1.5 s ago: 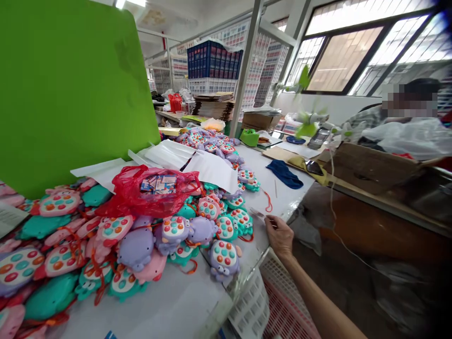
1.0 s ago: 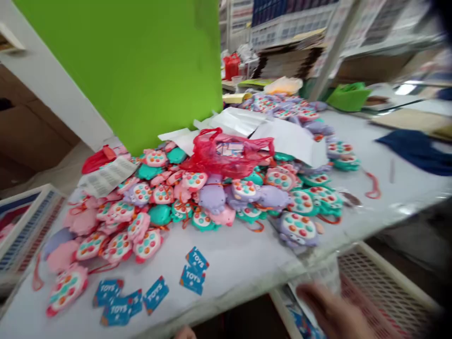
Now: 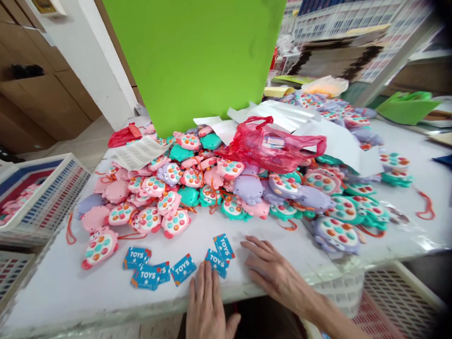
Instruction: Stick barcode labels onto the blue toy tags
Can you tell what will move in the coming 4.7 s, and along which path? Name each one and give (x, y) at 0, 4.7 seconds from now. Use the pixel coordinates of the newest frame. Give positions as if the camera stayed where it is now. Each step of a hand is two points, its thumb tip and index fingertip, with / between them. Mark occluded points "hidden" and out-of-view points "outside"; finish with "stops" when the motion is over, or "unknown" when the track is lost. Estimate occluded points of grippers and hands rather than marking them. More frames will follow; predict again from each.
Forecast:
white barcode label sheet: (342, 295) (219, 336)
left hand: (225, 304)/(216, 270) outside
right hand: (250, 271)/(245, 270) outside

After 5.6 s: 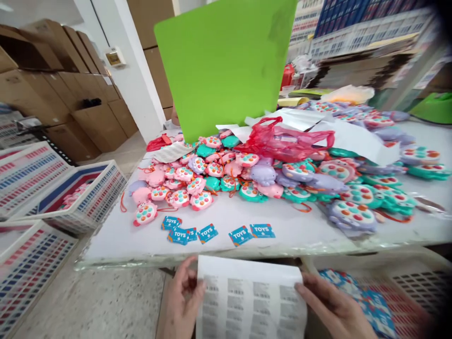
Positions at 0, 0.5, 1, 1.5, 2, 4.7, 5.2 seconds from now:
white barcode label sheet: (249, 303) (251, 302) (253, 304) (276, 302) (273, 300) (261, 296) (277, 301)
right hand: (296, 288)/(291, 280) (309, 299)/(301, 284) (296, 293)/(297, 302) (291, 284)/(290, 296) (309, 281)/(310, 297) (259, 276)/(257, 286) (285, 276)/(282, 287)

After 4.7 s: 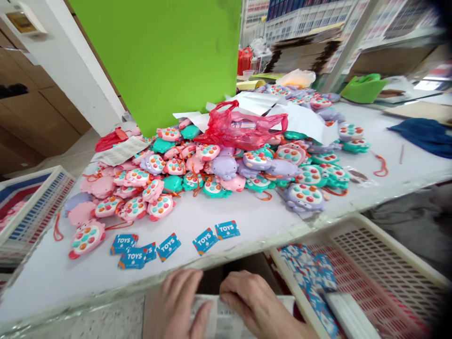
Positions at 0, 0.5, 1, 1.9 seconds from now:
white barcode label sheet: (225, 322) (241, 322) (240, 327) (244, 321)
left hand: (211, 305)/(212, 293) (216, 296)/(225, 295) (227, 298)/(236, 313) (217, 296)/(221, 307)
right hand: (223, 295)/(221, 307) (248, 287)/(246, 301) (246, 299)/(246, 309) (265, 289)/(273, 309)

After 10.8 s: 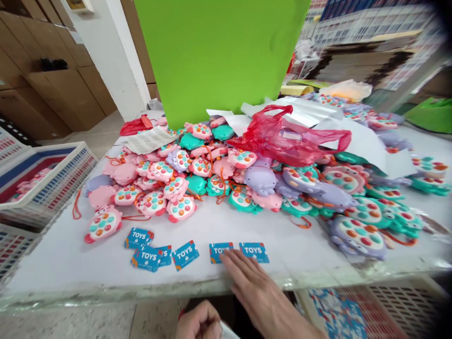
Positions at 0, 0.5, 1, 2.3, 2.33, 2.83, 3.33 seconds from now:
white barcode label sheet: hidden hidden (246, 326) (255, 298) stops

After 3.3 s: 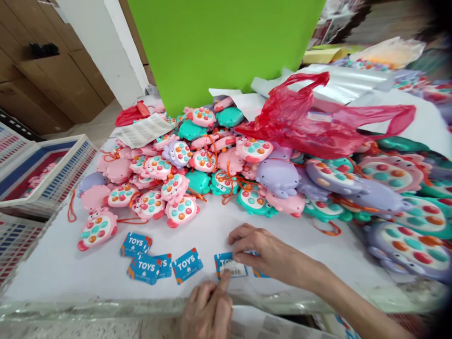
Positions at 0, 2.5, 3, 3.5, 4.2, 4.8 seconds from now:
white barcode label sheet: (268, 326) outside outside outside outside (300, 338)
right hand: (235, 255)/(236, 264) outside/(254, 323) outside/(275, 330) outside/(274, 323) (276, 254)/(277, 267) (270, 257)/(274, 269)

